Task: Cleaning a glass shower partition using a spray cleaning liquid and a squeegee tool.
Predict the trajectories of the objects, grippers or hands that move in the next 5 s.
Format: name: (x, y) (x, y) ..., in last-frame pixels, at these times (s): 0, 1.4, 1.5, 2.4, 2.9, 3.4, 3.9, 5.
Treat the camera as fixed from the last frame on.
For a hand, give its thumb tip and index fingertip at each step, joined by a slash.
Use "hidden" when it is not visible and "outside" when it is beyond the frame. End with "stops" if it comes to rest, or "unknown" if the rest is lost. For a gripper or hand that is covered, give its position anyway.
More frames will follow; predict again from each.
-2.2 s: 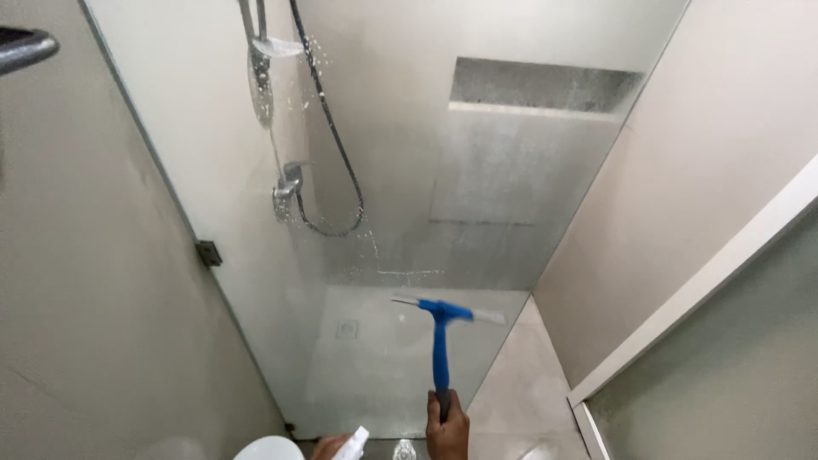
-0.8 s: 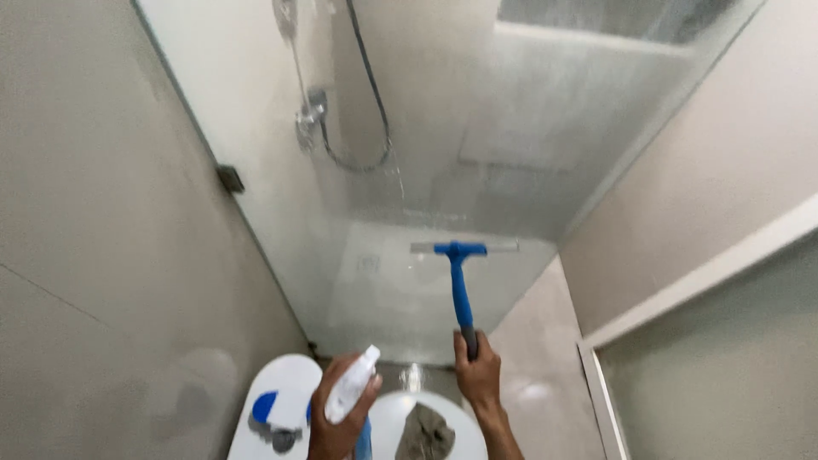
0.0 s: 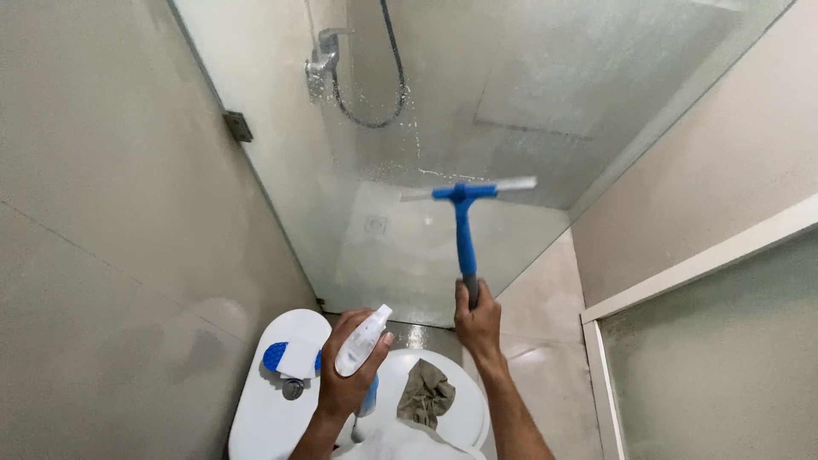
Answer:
blue squeegee: (463, 222) outside outside (444, 128) (449, 172) (433, 207) (434, 178) outside
spray bottle with white trigger head: (363, 350) (344, 381) (345, 382) (345, 379) (351, 383) (359, 378) (358, 375) (335, 381)
left hand: (388, 342)/(382, 318) (368, 370)/(360, 347) (369, 370)/(362, 347) (370, 366)/(363, 348) (375, 370)/(369, 353) (382, 370)/(377, 349) (383, 372)/(377, 349) (360, 374)/(350, 350)
right hand: (458, 285)/(458, 294) (424, 2)/(415, 34) (424, 17)/(416, 47) (434, 185)/(428, 201) (441, 222)/(437, 237) (439, 255)/(440, 272) (435, 238)/(430, 254) outside

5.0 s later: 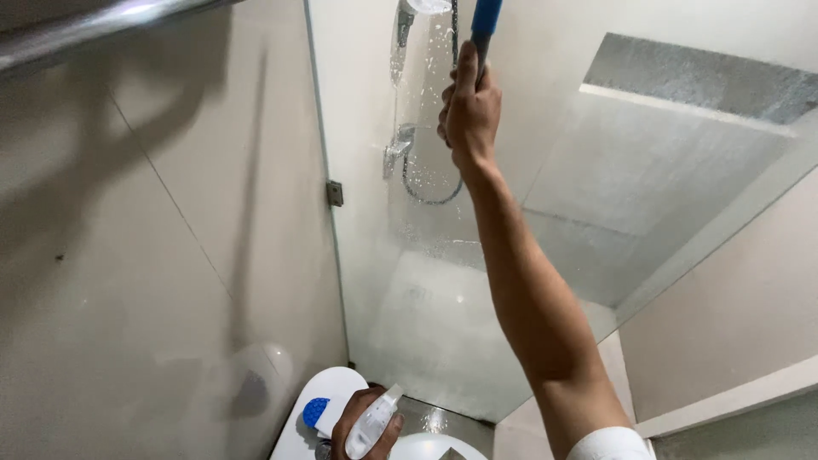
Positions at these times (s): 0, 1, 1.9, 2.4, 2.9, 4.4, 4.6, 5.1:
blue squeegee: (486, 18) (436, 144) (424, 249) (451, 280) (459, 301) (415, 226) (413, 261) (427, 299)
spray bottle with white trigger head: (373, 425) (369, 425) (360, 430) (368, 429) (375, 424) (346, 441) (343, 442) (340, 454)
left hand: (398, 424)/(391, 398) (391, 413)/(386, 395) (384, 418)/(375, 396) (392, 419)/(383, 399) (398, 422)/(392, 399) (372, 437)/(363, 410) (368, 438)/(363, 411) (365, 451)/(359, 423)
right hand: (468, 56)/(453, 80) (411, 207)/(408, 223) (411, 291)/(407, 305) (437, 322)/(429, 339) (443, 346)/(437, 364) (400, 271)/(397, 279) (403, 301)/(400, 308) (421, 339)/(418, 352)

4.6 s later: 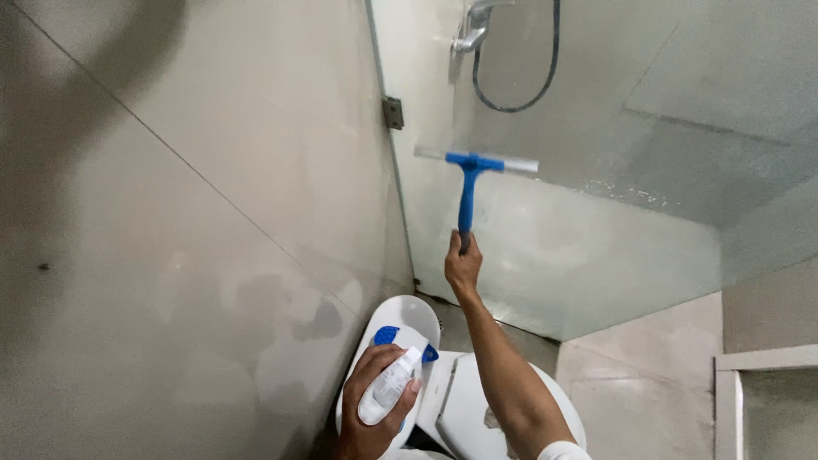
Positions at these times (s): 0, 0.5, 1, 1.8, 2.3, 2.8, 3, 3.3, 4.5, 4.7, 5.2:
blue squeegee: (469, 187) (482, 229) (490, 242) (554, 188) (528, 243) (522, 271) (539, 257) (595, 224) (576, 272) (576, 280) (622, 259)
spray bottle with white trigger head: (389, 387) (385, 398) (396, 401) (406, 399) (415, 387) (431, 387) (457, 383) (491, 392) (517, 384) (536, 376) (570, 386)
left hand: (415, 386)/(409, 358) (411, 398)/(405, 370) (422, 401)/(416, 371) (432, 407)/(431, 376) (440, 397)/(440, 371) (456, 397)/(455, 370) (483, 399)/(481, 370) (519, 403)/(515, 374) (542, 398)/(541, 367) (563, 390)/(560, 361) (595, 400)/(592, 369)
right hand: (454, 232)/(451, 239) (472, 271)/(468, 283) (483, 285)/(480, 304) (539, 239)/(522, 261) (514, 278)/(504, 295) (513, 311)/(501, 328) (530, 304)/(515, 323) (578, 274)/(557, 290) (572, 315)/(555, 335) (572, 326)/(557, 342) (612, 304)/(599, 322)

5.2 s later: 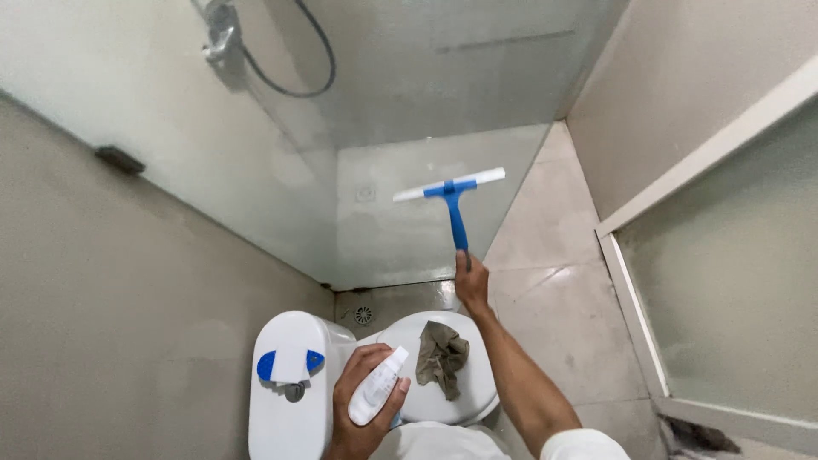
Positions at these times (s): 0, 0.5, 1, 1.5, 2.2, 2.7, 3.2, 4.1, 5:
blue squeegee: (454, 210) (462, 203) (466, 239) (466, 249) (460, 247) (460, 248) (429, 226) (415, 252) (429, 284)
spray bottle with white trigger head: (378, 387) (395, 400) (402, 394) (411, 383) (388, 371) (342, 409) (324, 408) (319, 369) (327, 382)
left hand: (405, 387)/(398, 359) (422, 402)/(416, 375) (425, 392)/(419, 367) (435, 383)/(431, 356) (410, 374)/(405, 347) (364, 401)/(349, 376) (344, 400)/(330, 375) (332, 371)/(324, 355) (344, 377)/(340, 356)
right hand: (460, 255)/(458, 273) (461, 239)/(462, 257) (471, 275)/(470, 297) (473, 293)/(469, 310) (464, 295)/(460, 325) (454, 299)/(449, 311) (424, 278)/(420, 276) (411, 278)/(411, 279) (427, 322)/(424, 324)

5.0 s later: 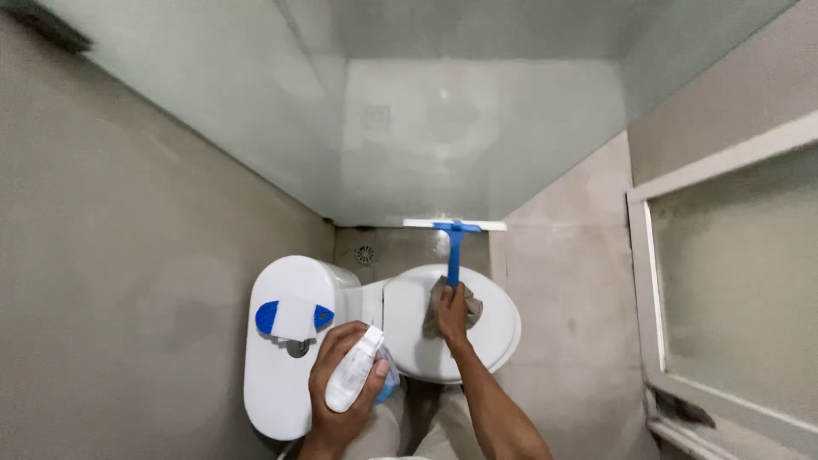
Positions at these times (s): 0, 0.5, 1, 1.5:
blue squeegee: (455, 244) (480, 231) (497, 159) (489, 208)
spray bottle with white trigger head: (362, 372) (394, 370) (440, 338) (444, 330)
left hand: (383, 367)/(377, 340) (419, 361)/(410, 336) (461, 335)/(445, 303) (459, 322)/(447, 300)
right hand: (450, 286)/(445, 287) (473, 274)/(468, 277) (492, 204)/(487, 202) (484, 243)/(479, 248)

